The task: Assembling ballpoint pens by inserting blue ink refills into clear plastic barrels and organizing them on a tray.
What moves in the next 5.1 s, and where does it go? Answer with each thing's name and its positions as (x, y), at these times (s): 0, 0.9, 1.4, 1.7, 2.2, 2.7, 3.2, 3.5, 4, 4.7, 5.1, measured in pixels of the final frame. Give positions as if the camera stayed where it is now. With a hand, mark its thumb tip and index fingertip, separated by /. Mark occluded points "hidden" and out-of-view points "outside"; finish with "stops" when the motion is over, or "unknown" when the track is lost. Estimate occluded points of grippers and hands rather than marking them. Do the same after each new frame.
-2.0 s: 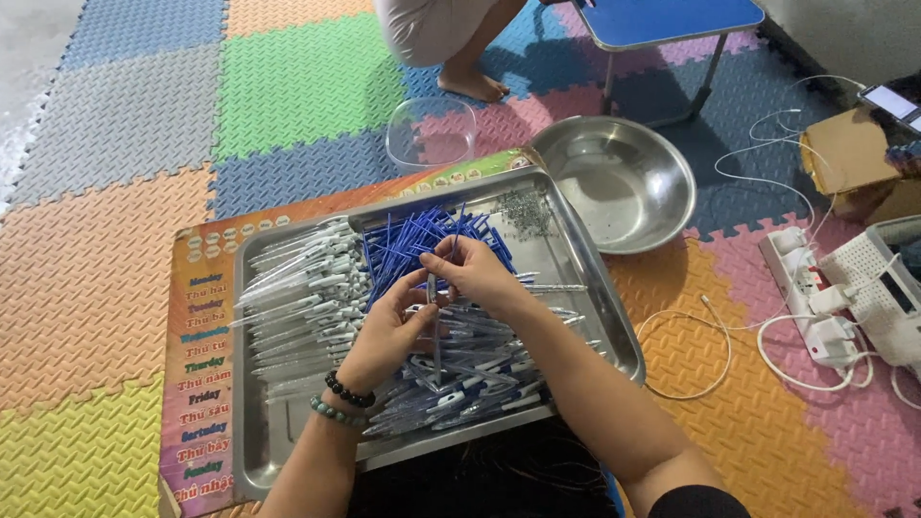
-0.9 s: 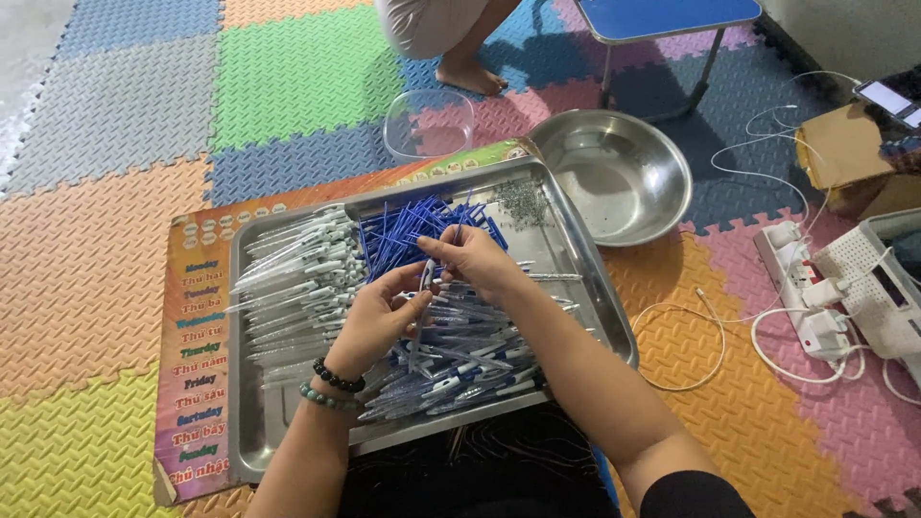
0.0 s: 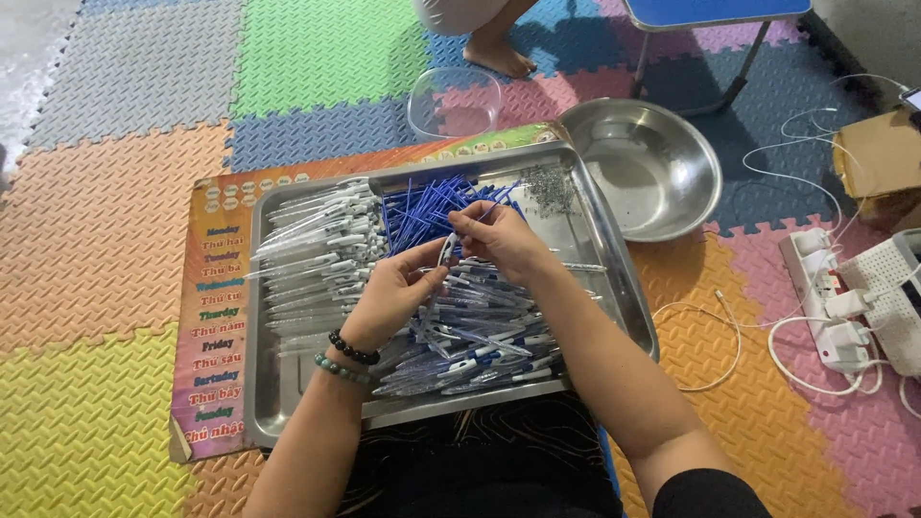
clear pen barrel with white clip: (439, 270) (435, 271) (435, 274) (430, 279) (427, 279) (415, 279) (378, 247) (390, 272) (384, 253) (383, 271) (354, 240)
thin blue ink refill: (492, 204) (498, 205) (505, 200) (520, 194) (498, 193) (446, 236) (444, 227) (452, 213) (446, 227) (558, 167) (561, 155)
left hand: (444, 270)/(445, 238) (448, 283)/(441, 241) (445, 286)/(442, 245) (443, 285)/(437, 236) (444, 274)/(438, 242) (421, 244)/(432, 239) (376, 224)/(408, 226) (396, 238)/(417, 233) (371, 226)/(410, 232) (386, 241)/(398, 228) (346, 228)/(340, 195)
right hand: (450, 215)/(456, 221) (463, 207)/(451, 192) (471, 197)/(460, 193) (480, 189)/(472, 183) (452, 214)/(460, 185) (441, 220)/(423, 238) (453, 224)/(450, 214) (466, 200)/(449, 203) (463, 210)/(454, 215) (563, 156)/(551, 162) (563, 147)/(554, 153)

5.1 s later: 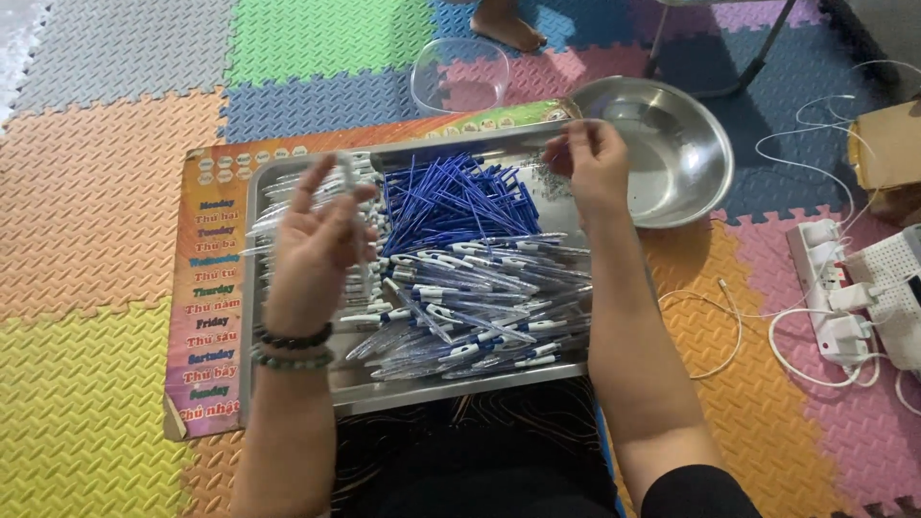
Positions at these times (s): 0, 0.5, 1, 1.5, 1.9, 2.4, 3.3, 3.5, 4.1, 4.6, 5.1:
clear pen barrel with white clip: (354, 216) (291, 282) hidden hidden hidden hidden hidden hidden hidden hidden hidden
clear pen barrel with white clip: hidden (414, 306) (414, 306) (427, 300) (417, 301) (443, 243) (432, 242) (431, 244) (433, 245) (432, 246) (440, 254)
thin blue ink refill: (573, 132) (487, 204) (480, 183) (466, 207) (468, 193) (515, 163) (480, 206) (478, 208) (481, 211) (465, 248) (496, 179)
left hand: (346, 203)/(340, 168) (310, 287)/(322, 271) (380, 292)/(380, 277) (412, 282)/(394, 273) (405, 280)/(397, 280) (437, 230)/(433, 202) (425, 236)/(424, 203) (427, 237)/(425, 204) (429, 235)/(423, 203) (431, 235)/(424, 202) (439, 245)/(436, 210)
right hand: (576, 124)/(565, 130) (466, 233)/(477, 216) (473, 196)/(473, 190) (461, 219)/(462, 227) (459, 191)/(458, 218) (477, 178)/(474, 181) (437, 223)/(444, 217) (434, 225)/(443, 218) (434, 232)/(445, 223) (433, 233)/(435, 242) (471, 179)/(492, 166)

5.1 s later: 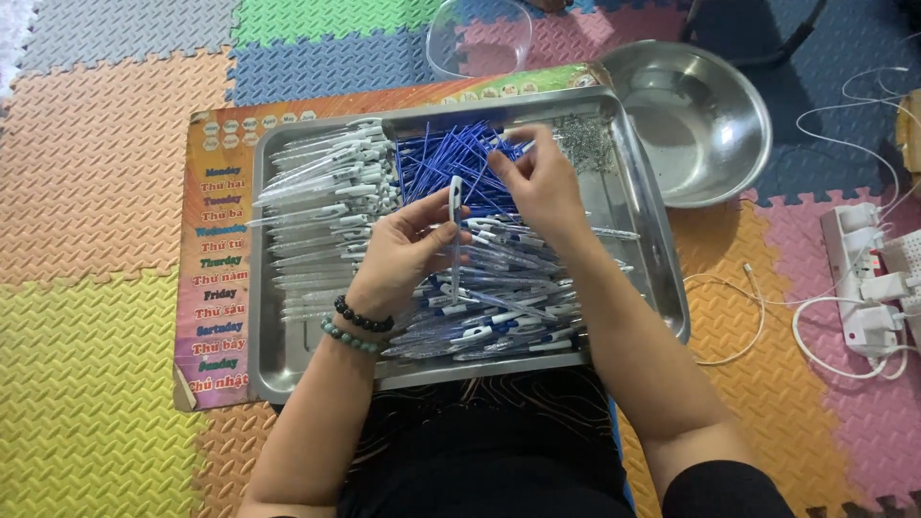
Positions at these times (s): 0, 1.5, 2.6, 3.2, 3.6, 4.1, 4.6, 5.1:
clear pen barrel with white clip: (455, 233) (449, 249) (403, 225) (409, 176) (400, 186) (346, 179) (299, 271) (322, 290)
thin blue ink refill: (515, 154) (471, 180) (467, 187) (459, 224) (458, 196) (592, 106) (535, 191) (531, 213)
left hand: (454, 224)/(450, 186) (449, 223)/(455, 193) (415, 196)/(429, 200) (409, 195)/(424, 183) (396, 183)/(402, 174) (359, 189)/(346, 174) (302, 276)/(298, 268) (331, 302)/(331, 282)
right hand: (489, 154)/(511, 139) (476, 159)/(455, 177) (484, 163)/(471, 172) (459, 193)/(459, 200) (464, 190)/(459, 186) (584, 121)/(585, 129) (530, 215)/(528, 210) (523, 247)/(525, 234)

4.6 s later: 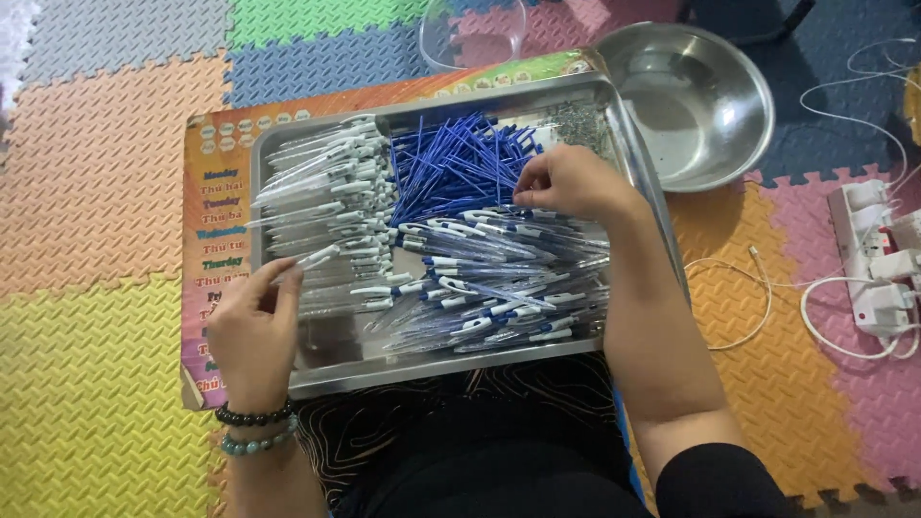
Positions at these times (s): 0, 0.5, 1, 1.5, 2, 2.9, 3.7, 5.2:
clear pen barrel with white clip: (295, 268) (319, 286) hidden hidden hidden hidden hidden hidden
clear pen barrel with white clip: hidden (526, 230) (507, 196) (450, 205) (449, 204) (444, 206) (468, 230) (462, 248)
thin blue ink refill: (530, 180) (526, 203) (519, 107) (493, 130) (502, 145) (480, 177) (484, 161) (501, 160)
left hand: (298, 273)/(293, 265) (328, 298)/(328, 278) (494, 237)/(489, 190) (452, 203)/(441, 164) (444, 203)/(447, 167) (445, 201)/(445, 165) (467, 229)/(474, 191) (462, 237)/(468, 187)
right hand: (525, 205)/(523, 200) (519, 237)/(521, 224) (519, 153)/(511, 149) (460, 161)/(462, 146) (457, 170)/(463, 161) (450, 182)/(449, 173) (470, 150)/(482, 173) (521, 115)/(508, 142)

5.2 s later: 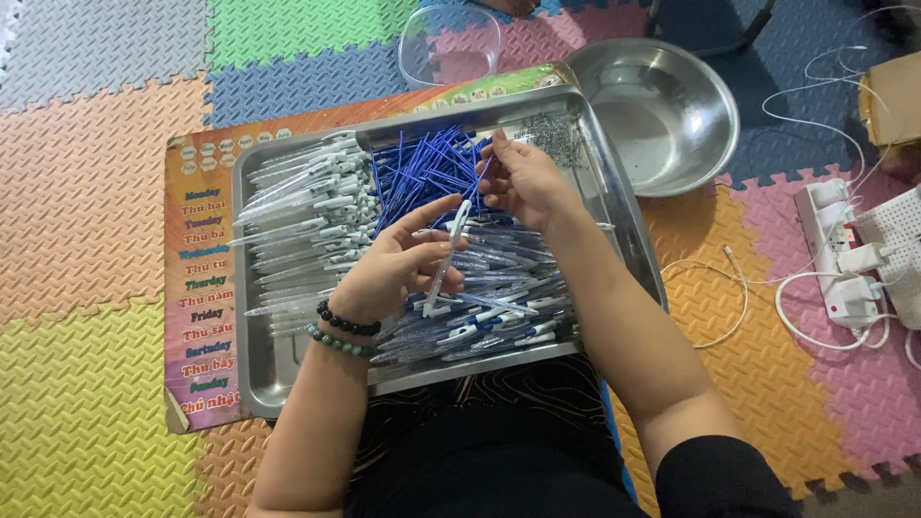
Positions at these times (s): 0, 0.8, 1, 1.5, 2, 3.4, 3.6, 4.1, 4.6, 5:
clear pen barrel with white clip: (448, 256) (434, 252) (434, 251) (383, 216) (308, 283) hidden hidden hidden hidden hidden
thin blue ink refill: (482, 170) (596, 98) (598, 99) (512, 158) (513, 190) (503, 126) (479, 149) (472, 157) (470, 166) (471, 175)
left hand: (447, 246)/(451, 197) (436, 234)/(448, 198) (436, 233)/(448, 199) (379, 214)/(377, 173) (304, 290)/(323, 278) (437, 217)/(416, 168) (441, 221)/(421, 173) (441, 219)/(423, 181) stops
right hand: (500, 127)/(488, 153) (592, 83)/(582, 97) (589, 88)/(585, 104) (506, 171)/(503, 174) (511, 224)/(514, 213) (513, 107)/(479, 144) (476, 137)/(465, 153) (434, 187)/(440, 177) (432, 189)/(440, 180) (432, 194)/(440, 185)

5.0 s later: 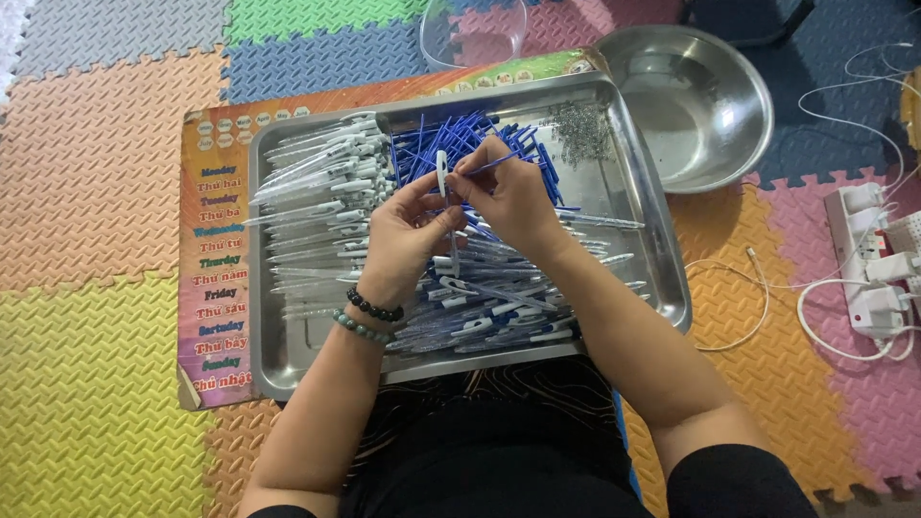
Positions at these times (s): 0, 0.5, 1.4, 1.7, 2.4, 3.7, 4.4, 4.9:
clear pen barrel with white clip: (448, 210) (457, 219) (466, 236) (444, 237) (384, 207) (387, 207) (395, 216) (292, 228)
thin blue ink refill: (494, 163) (515, 136) (559, 114) (527, 134) (482, 176) (619, 113) (526, 152) (482, 212)
left hand: (460, 209)/(443, 171) (469, 219)/(455, 179) (477, 238)/(471, 194) (452, 211)/(454, 187) (385, 181)/(407, 188) (387, 181)/(410, 185) (383, 183)/(384, 162) (314, 231)/(314, 213)
right hand: (453, 181)/(462, 173) (476, 154)/(476, 142) (511, 110)/(513, 128) (484, 132)/(486, 148) (458, 166)/(460, 176) (596, 90)/(596, 104) (480, 179)/(487, 173) (475, 247)/(480, 244)

